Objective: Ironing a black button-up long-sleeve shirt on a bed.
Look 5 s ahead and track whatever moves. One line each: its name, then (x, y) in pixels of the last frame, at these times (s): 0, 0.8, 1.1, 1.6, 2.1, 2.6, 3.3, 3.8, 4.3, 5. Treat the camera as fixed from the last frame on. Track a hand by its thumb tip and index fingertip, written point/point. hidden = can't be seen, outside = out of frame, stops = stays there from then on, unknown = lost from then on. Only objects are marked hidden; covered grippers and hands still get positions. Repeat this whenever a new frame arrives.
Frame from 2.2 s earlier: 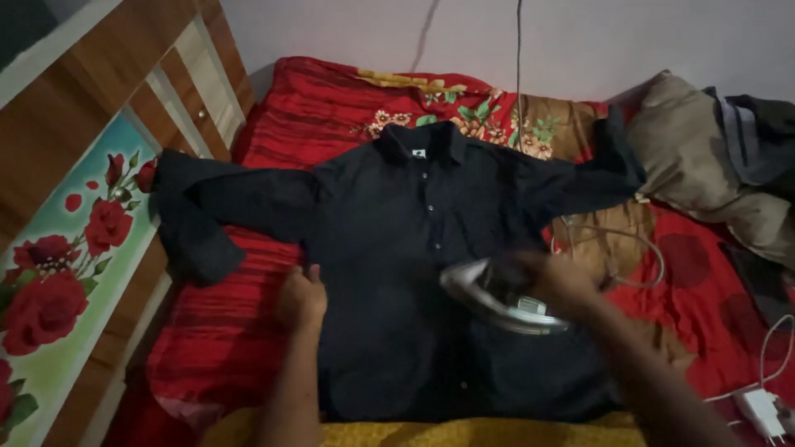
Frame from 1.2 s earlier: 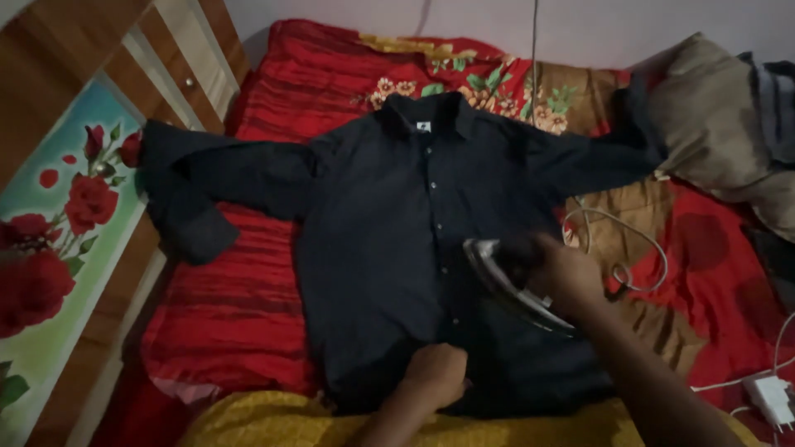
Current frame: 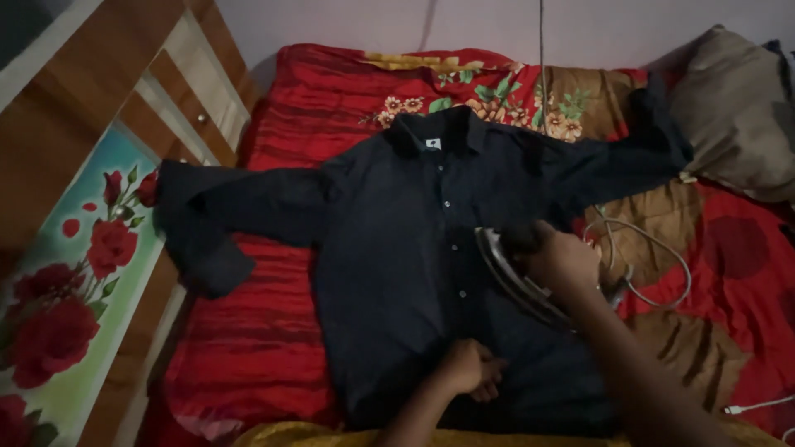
black and silver clothes iron: (528, 276) (506, 280) (480, 240) (469, 235) (514, 288) (488, 211) (506, 197) (570, 288) (571, 319) (573, 337)
black button-up shirt: (445, 267) (425, 249) (425, 249) (425, 249) (425, 249) (425, 249) (425, 249) (425, 249) (425, 249) (444, 266)
left hand: (505, 363)/(494, 380) (481, 346)/(477, 352) (480, 350)/(474, 315) (464, 343)/(456, 320) (474, 335)/(468, 307) (474, 333)/(463, 313) (464, 325)/(460, 304) (456, 317)/(447, 286) (455, 319)/(452, 301) (442, 308)/(441, 304)
right hand: (523, 254)/(537, 222) (500, 251)/(516, 233) (471, 217)/(490, 203) (458, 203)/(476, 189) (505, 263)/(528, 247) (481, 183)/(507, 174) (500, 175)/(510, 149) (582, 285)/(558, 257) (582, 322)/(574, 287) (578, 332)/(570, 299)

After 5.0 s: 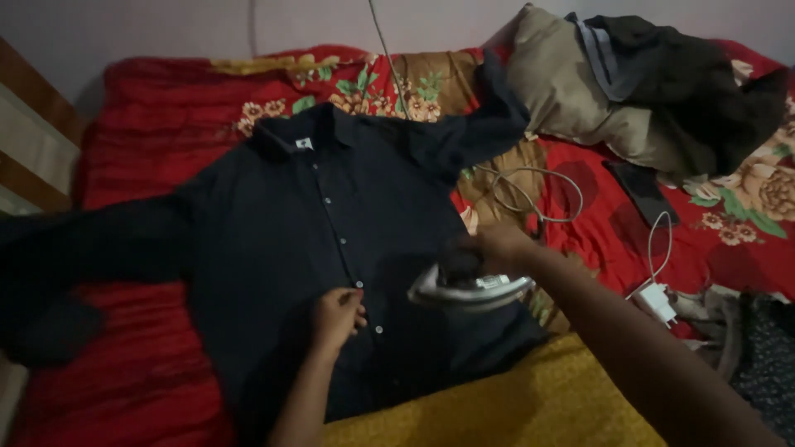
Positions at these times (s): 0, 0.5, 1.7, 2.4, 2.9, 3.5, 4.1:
black and silver clothes iron: (472, 283) (471, 289) (556, 231) (568, 237) stops
black button-up shirt: (348, 255) (341, 252) (345, 247) (355, 239) (354, 244) (350, 239) (340, 234)
left hand: (358, 294)/(358, 291) (364, 290)/(356, 309) (346, 290)/(338, 293) (345, 252)/(336, 259) (341, 251)/(337, 257) (338, 244)/(327, 257) (339, 243)/(333, 255)
right hand: (470, 276)/(459, 251) (502, 280)/(494, 252) (565, 221)/(586, 184) (472, 239)/(475, 239) (466, 252)/(469, 242) (460, 190)/(467, 212) (453, 193)/(462, 189)

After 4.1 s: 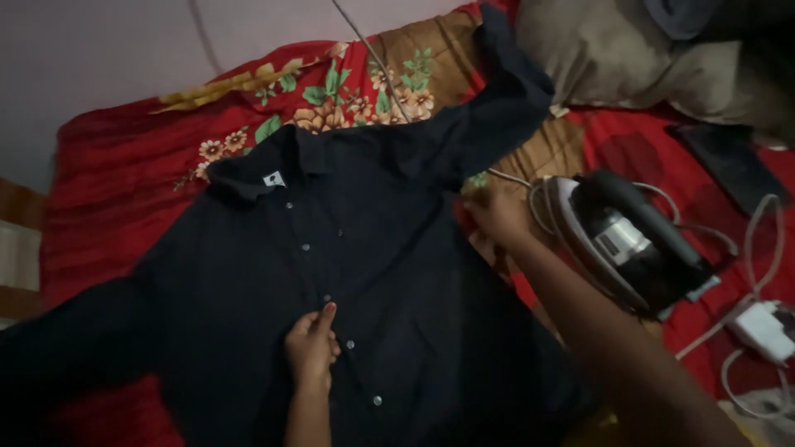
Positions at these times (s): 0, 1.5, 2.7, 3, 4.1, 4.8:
black and silver clothes iron: (627, 243) (627, 243) (627, 243) (627, 243) (607, 241) (613, 234)
black button-up shirt: (333, 298) (325, 303) (341, 307) (339, 301) (358, 304) (358, 304)
left hand: (335, 306)/(333, 317) (460, 251)/(442, 225) (482, 301)/(475, 255) (506, 338)/(495, 283) (488, 415)/(485, 390) (435, 388)/(419, 359)
right hand: (467, 204)/(479, 194) (492, 228)/(492, 227) (449, 194)/(450, 190) (449, 191)/(449, 185) (615, 230)/(629, 202) (607, 237)/(620, 194)

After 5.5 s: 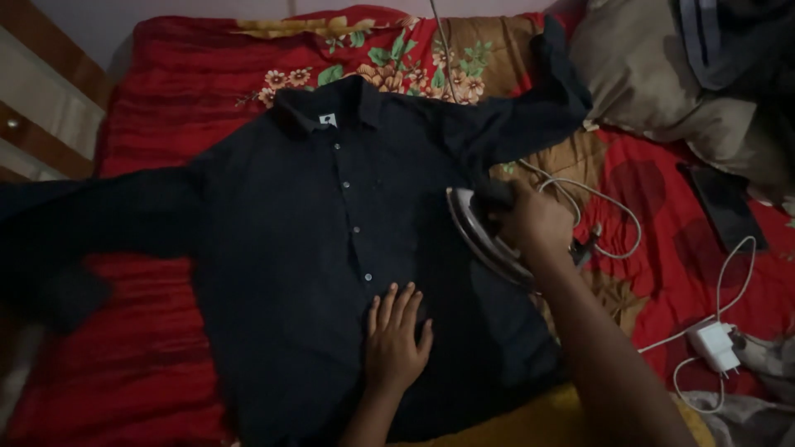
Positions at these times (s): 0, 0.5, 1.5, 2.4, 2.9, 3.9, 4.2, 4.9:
black and silver clothes iron: (499, 233) (463, 232) (474, 268) (504, 315) (505, 288) (487, 302) (486, 368) (448, 335)
black button-up shirt: (360, 248) (360, 248) (372, 249) (370, 252) (368, 251) (370, 259) (369, 266) (374, 256)
left hand: (429, 320)/(419, 294) (430, 323)/(420, 297) (398, 288)/(382, 311) (412, 340)/(386, 359) (401, 339)/(378, 319) (438, 437)/(426, 432) outside (317, 439)/(320, 431)
right hand: (506, 215)/(509, 188) (461, 226)/(454, 195) (461, 249)/(483, 225) (519, 313)/(514, 281) (506, 288)/(506, 251) (483, 292)/(487, 260) (498, 365)/(478, 341) (447, 331)/(441, 300)

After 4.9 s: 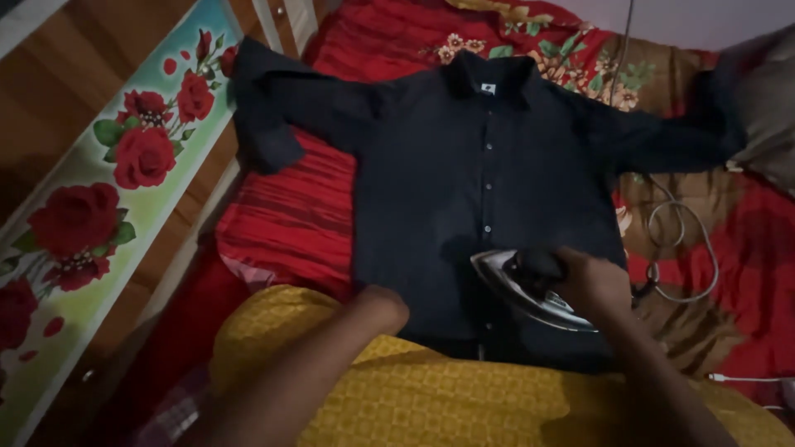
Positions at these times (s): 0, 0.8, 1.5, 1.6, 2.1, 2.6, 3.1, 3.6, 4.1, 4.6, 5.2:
black and silver clothes iron: (540, 286) (465, 273) (468, 261) (466, 269) (460, 314) (474, 285) (454, 294) (441, 336) (418, 314) (410, 289) (425, 350)
black button-up shirt: (484, 209) (481, 210) (487, 204) (479, 218) (492, 232) (499, 229) (499, 229) (487, 234) (478, 229) (481, 228) (488, 231)
left hand: (386, 325)/(387, 322) (362, 260)/(333, 244) (392, 309)/(382, 277) (390, 310)/(383, 278) (361, 311)/(364, 296) (411, 297)/(412, 278) (473, 402)/(464, 375) (351, 341)/(338, 349) (352, 354)/(339, 343) (359, 336)/(344, 324) (345, 368)/(338, 353)
right hand: (548, 277)/(551, 253) (462, 263)/(475, 234) (480, 247)/(492, 210) (482, 254)/(477, 222) (483, 302)/(465, 283) (485, 270)/(484, 217) (468, 287)/(453, 238) (465, 321)/(439, 315) (433, 322)/(430, 290) (408, 274)/(429, 252) (446, 339)/(421, 315)

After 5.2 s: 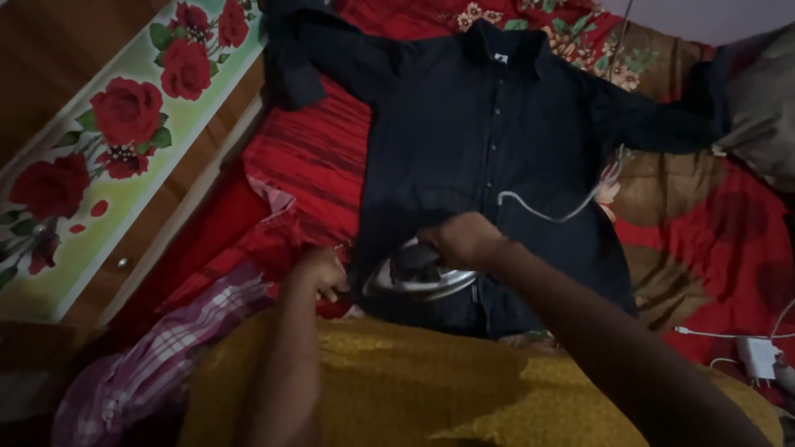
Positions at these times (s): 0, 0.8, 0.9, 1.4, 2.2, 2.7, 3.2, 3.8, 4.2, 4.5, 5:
black and silver clothes iron: (422, 269) (580, 258) (577, 269) (569, 275) (562, 282) (527, 286) (567, 296) (593, 298) (598, 282) (625, 261) (589, 285)
left hand: (345, 289)/(339, 277) (472, 290)/(454, 289) (505, 303)/(472, 313) (476, 317)/(472, 323) (461, 332)/(477, 323) (463, 329)/(447, 328) (456, 328)/(442, 330) (500, 295)/(498, 295) (496, 322)/(502, 324) (496, 322)/(508, 324) (491, 284)/(491, 285)
right hand: (443, 260)/(421, 240) (610, 258)/(613, 243) (603, 274)/(604, 260) (594, 283)/(591, 268) (589, 289)/(582, 279) (549, 293)/(545, 273) (591, 290)/(581, 277) (623, 300)/(615, 291) (615, 290)/(633, 273) (634, 248)/(661, 256) (611, 296)/(614, 269)

